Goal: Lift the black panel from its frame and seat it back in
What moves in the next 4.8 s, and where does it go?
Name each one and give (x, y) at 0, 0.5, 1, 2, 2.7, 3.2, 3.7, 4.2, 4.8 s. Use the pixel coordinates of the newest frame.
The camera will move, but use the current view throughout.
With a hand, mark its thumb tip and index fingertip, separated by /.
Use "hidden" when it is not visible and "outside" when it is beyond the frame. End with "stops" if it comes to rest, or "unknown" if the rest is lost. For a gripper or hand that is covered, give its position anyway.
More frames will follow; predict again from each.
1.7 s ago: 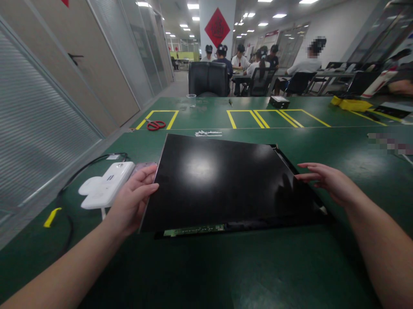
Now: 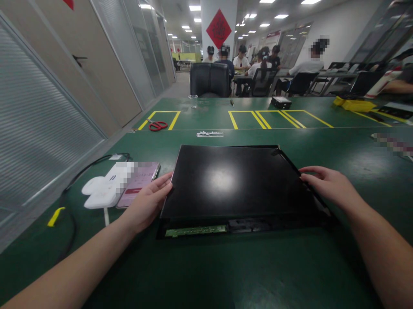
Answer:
left hand: (178, 186)/(180, 173) (179, 186)/(179, 174) (178, 184)/(178, 172) (178, 190)/(177, 181) (180, 192)/(179, 181) (177, 222)/(190, 205) (175, 221)/(191, 212) (176, 220)/(191, 215) (177, 219)/(191, 209)

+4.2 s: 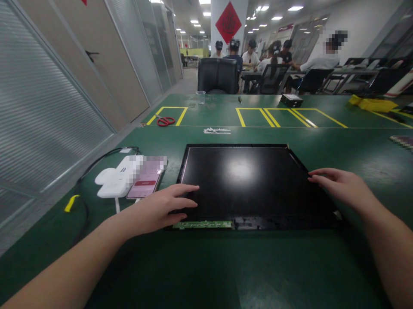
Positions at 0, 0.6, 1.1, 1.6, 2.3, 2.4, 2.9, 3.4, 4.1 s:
left hand: (183, 213)/(198, 209) (184, 212)/(197, 204) (181, 188)/(185, 171) (179, 187)/(184, 176) (178, 186)/(187, 179) (178, 187)/(187, 180) (177, 187)/(186, 171) (179, 180)/(177, 163) (183, 180)/(178, 163)

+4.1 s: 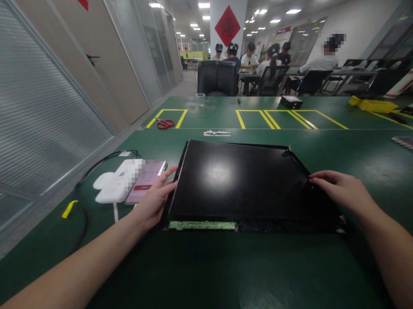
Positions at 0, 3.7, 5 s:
black glossy display panel: (243, 178) (365, 160) hidden
left hand: (183, 184)/(178, 167) (193, 208)/(198, 188) (193, 208)/(199, 187)
right hand: (312, 178)/(310, 180) (406, 170)/outside unknown

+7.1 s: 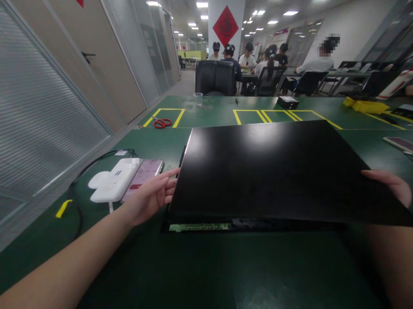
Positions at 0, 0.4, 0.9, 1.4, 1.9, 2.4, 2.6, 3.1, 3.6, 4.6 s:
black glossy display panel: (274, 170) (248, 175) (227, 168) (233, 172) (240, 177) stops
left hand: (175, 177)/(185, 170) (167, 175)/(175, 161) (155, 170)/(162, 151) (170, 180)/(173, 161) (180, 186)/(184, 167) (181, 187)/(184, 170) (178, 187)/(180, 170) (182, 188)/(185, 171) stops

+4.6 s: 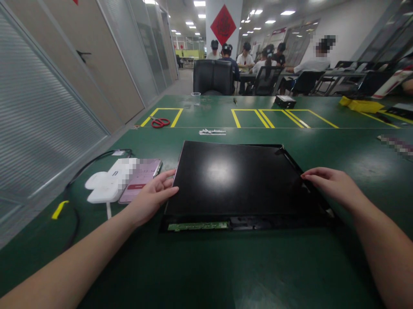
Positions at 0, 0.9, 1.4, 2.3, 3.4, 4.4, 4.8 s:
left hand: (183, 188)/(184, 171) (182, 192)/(184, 179) (183, 193)/(184, 181) (179, 215)/(194, 200) (180, 213)/(195, 208) (171, 194)/(181, 191) (173, 194)/(183, 192)

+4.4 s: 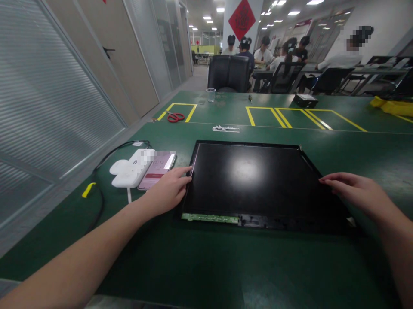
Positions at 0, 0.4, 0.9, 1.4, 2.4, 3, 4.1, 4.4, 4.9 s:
left hand: (185, 185)/(194, 183) (186, 186)/(196, 185) (186, 185)/(195, 183) (187, 182)/(195, 168) (188, 177)/(188, 162) (195, 178)/(196, 164) (198, 179)/(197, 169) (196, 178)/(197, 167) (196, 183)/(200, 163)

